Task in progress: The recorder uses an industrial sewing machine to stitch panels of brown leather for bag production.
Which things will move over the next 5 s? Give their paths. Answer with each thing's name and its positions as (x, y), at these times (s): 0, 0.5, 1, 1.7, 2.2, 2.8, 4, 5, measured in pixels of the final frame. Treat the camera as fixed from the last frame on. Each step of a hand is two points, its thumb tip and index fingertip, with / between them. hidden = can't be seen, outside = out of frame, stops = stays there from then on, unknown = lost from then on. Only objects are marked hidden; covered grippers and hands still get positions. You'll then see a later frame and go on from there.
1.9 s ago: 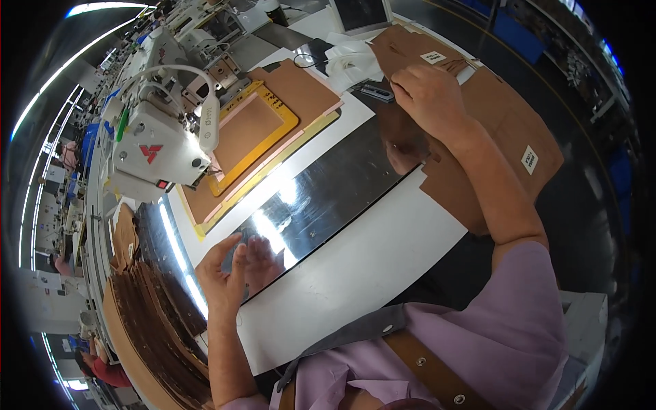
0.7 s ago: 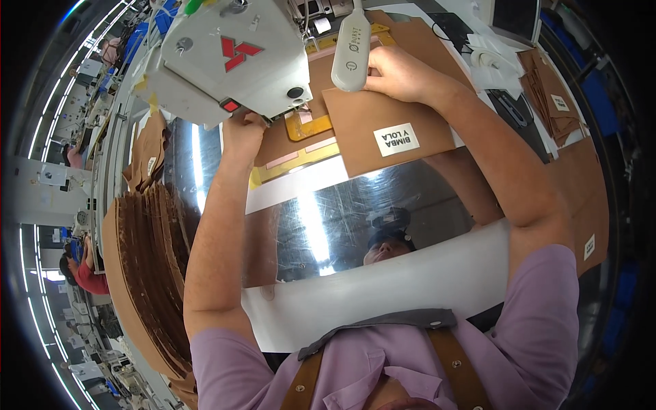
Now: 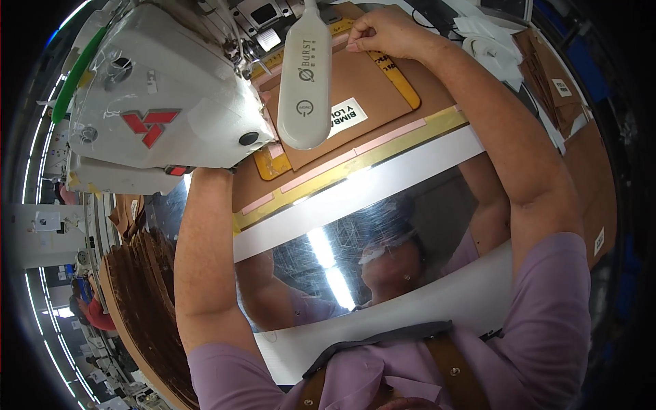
small brown pocket piece with white label: (346, 100) (325, 88) (321, 90) (319, 88) (305, 126) (298, 134) (297, 110) (280, 110)
left hand: (240, 115)/(238, 105) (248, 97)/(248, 88) (246, 103)/(248, 93) (250, 102)/(256, 99) (267, 97)/(270, 78) (274, 183)/(266, 154) (296, 177)/(286, 146) (321, 178)/(291, 143)
right hand: (348, 52)/(355, 45) (346, 40)/(351, 39) (347, 39)/(350, 39) (346, 37)/(347, 34) (279, 96)/(276, 88) (276, 111)/(270, 84) (290, 141)/(278, 93) (281, 127)/(267, 86)

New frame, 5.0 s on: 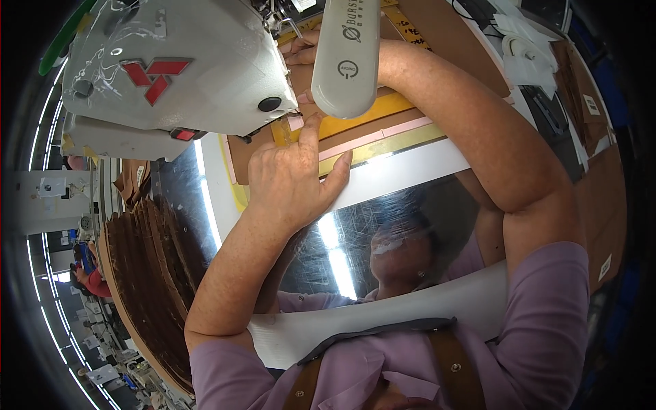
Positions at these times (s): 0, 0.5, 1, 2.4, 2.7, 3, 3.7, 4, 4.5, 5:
small brown pocket piece with white label: (303, 82) (298, 82) (319, 80) (352, 114) (351, 135) (354, 147) (362, 151) (357, 148) (375, 147) (371, 144)
large brown leather panel: (374, 125) (374, 125) (374, 125) (379, 174) (386, 195) (390, 216) (379, 229) (379, 233) (389, 230) (389, 230)
left hand: (341, 157)/(313, 117) (345, 158)/(317, 118) (348, 154)/(319, 116) (368, 202)/(338, 154) (375, 232)/(344, 178) (376, 252)/(351, 201) (361, 186)/(320, 133) (357, 184)/(321, 132) (356, 194)/(340, 137) (353, 194)/(336, 139)
right hand: (303, 100)/(292, 56) (298, 98)/(285, 58) (304, 101)/(299, 58) (322, 88)/(317, 79) (335, 112)/(318, 94) (338, 136)/(324, 117) (369, 175)/(358, 128) (371, 172)/(357, 126) (390, 168)/(395, 110) (384, 167)/(389, 107)

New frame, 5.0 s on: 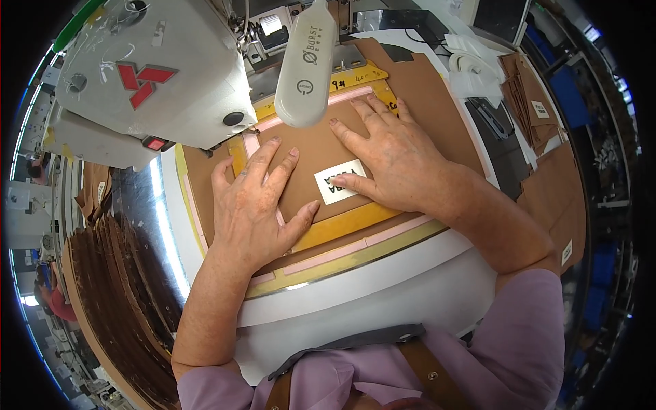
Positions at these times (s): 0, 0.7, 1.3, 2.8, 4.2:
small brown pocket piece with white label: (323, 159) (318, 162) (282, 173) hidden (239, 152)
large brown leather panel: (343, 238) (337, 241) (303, 254) (267, 266) (248, 213)
left hand: (307, 206)/(290, 154) (298, 209)/(279, 161) (265, 218)/(244, 165) unknown
right hand: (336, 180)/(340, 124) (338, 183)/(335, 129) (309, 196)/(303, 141) (313, 248)/(308, 223) (295, 211)/(283, 174)

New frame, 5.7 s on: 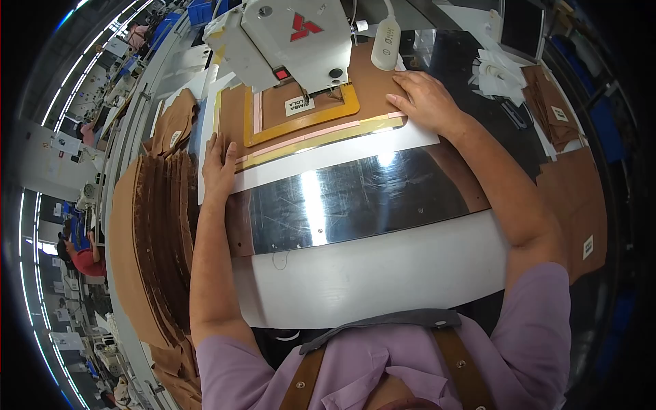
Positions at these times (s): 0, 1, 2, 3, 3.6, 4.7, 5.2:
small brown pocket piece with white label: (302, 99) (373, 74) (575, 236) (580, 232) stops
large brown leather panel: (323, 115) (385, 103) (562, 226) (568, 217) stops
thin white backing strip: hidden hidden hidden hidden (497, 81) (421, 118) (385, 135)
left hand: (237, 144)/(224, 133) (295, 129)/(286, 137) (417, 229)/(413, 216) (346, 192)/(328, 169) (383, 183)/(371, 161) (393, 168)/(384, 137) (356, 134)/(364, 129)
right hand: (392, 98)/(398, 75) (454, 81)/(456, 83) (580, 152)/(581, 149) (504, 89)/(502, 87) (505, 92)/(510, 93) (443, 111)/(447, 108) (406, 124)/(405, 119)

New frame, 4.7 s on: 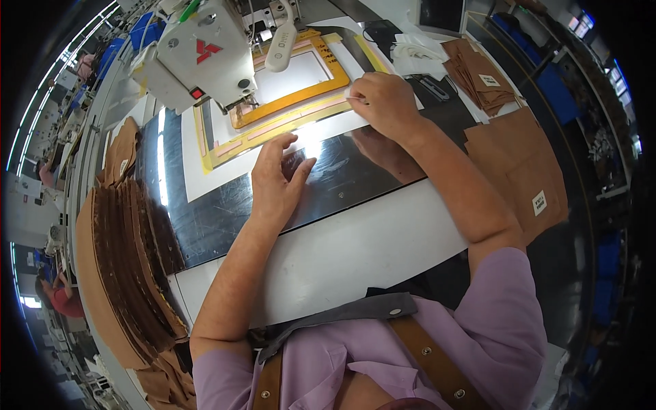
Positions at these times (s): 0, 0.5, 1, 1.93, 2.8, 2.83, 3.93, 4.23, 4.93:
large brown leather panel: hidden hidden hidden hidden hidden hidden (110, 288) (92, 266) (110, 286)
thin white backing strip: (333, 111) (300, 133) (294, 130) (298, 112) (296, 117) (296, 117) hidden hidden hidden
left hand: (310, 162)/(297, 135) (274, 137)/(280, 132) (266, 145)/(271, 135) (275, 140)/(276, 122) (307, 147)/(270, 120) (307, 148)/(270, 120) (231, 154)/(208, 144) (99, 250)/(95, 258) (97, 233)/(99, 227)
right hand: (355, 99)/(358, 96) (320, 119)/(317, 114) (323, 111)/(322, 110) (322, 118)/(317, 104) (314, 121)/(333, 95) (314, 121)/(333, 95) (334, 94)/(369, 67) (340, 89)/(363, 67) (285, 148)/(278, 157)

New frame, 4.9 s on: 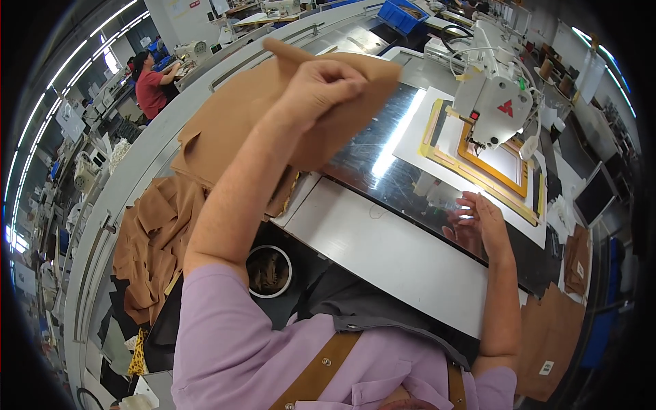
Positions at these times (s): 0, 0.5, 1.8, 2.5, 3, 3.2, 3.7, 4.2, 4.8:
large brown leather panel: (323, 118) (442, 266) (461, 236) (469, 199) (499, 186) (492, 177) (492, 167) (491, 167) (500, 173)
left hand: (360, 87)/(360, 87) (451, 264)/(466, 243) (436, 154)/(431, 152) (439, 121)/(439, 116) (426, 136)/(427, 123) (433, 183)/(433, 151) (429, 181)/(433, 153) (438, 190)/(432, 149) (432, 182)/(431, 146)
right hand: (478, 195)/(461, 194) (518, 205)/(494, 202) (522, 207)/(523, 213) (526, 154)/(527, 159) (536, 187)/(540, 183) (527, 227)/(537, 212) (529, 235)/(536, 219) stops

